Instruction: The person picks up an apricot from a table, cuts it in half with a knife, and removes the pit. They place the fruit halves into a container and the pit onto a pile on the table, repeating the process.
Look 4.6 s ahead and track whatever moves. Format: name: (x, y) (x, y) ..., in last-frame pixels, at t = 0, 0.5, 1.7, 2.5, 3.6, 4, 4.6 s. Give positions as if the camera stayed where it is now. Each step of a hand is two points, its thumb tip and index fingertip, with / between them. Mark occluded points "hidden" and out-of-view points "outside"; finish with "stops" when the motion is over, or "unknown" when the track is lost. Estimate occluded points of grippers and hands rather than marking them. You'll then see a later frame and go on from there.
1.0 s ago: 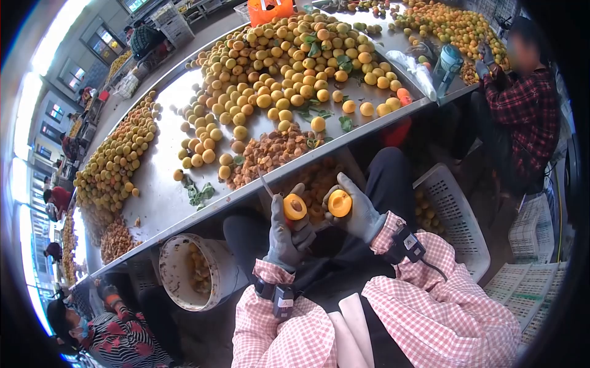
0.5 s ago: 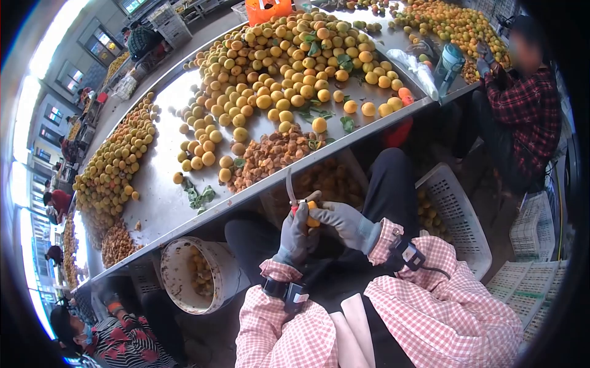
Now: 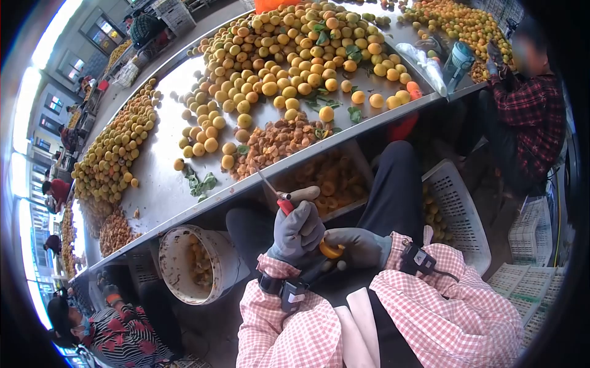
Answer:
red-handled curved knife: (283, 201) (272, 213) (283, 224) (273, 224) (253, 225) (253, 220) (257, 215)
left hand: (300, 205)/(314, 192) (273, 206)/(290, 182) (300, 219)/(323, 206) (286, 210)/(304, 204) (258, 213)/(275, 210) (263, 211)/(275, 210) (269, 209)/(279, 209)
right hand: (330, 238)/(316, 243) (321, 257)/(318, 237) (322, 257)/(320, 238) (322, 255)/(320, 237) (322, 170)/(313, 178) (275, 135)/(279, 119) (240, 122)/(241, 111)

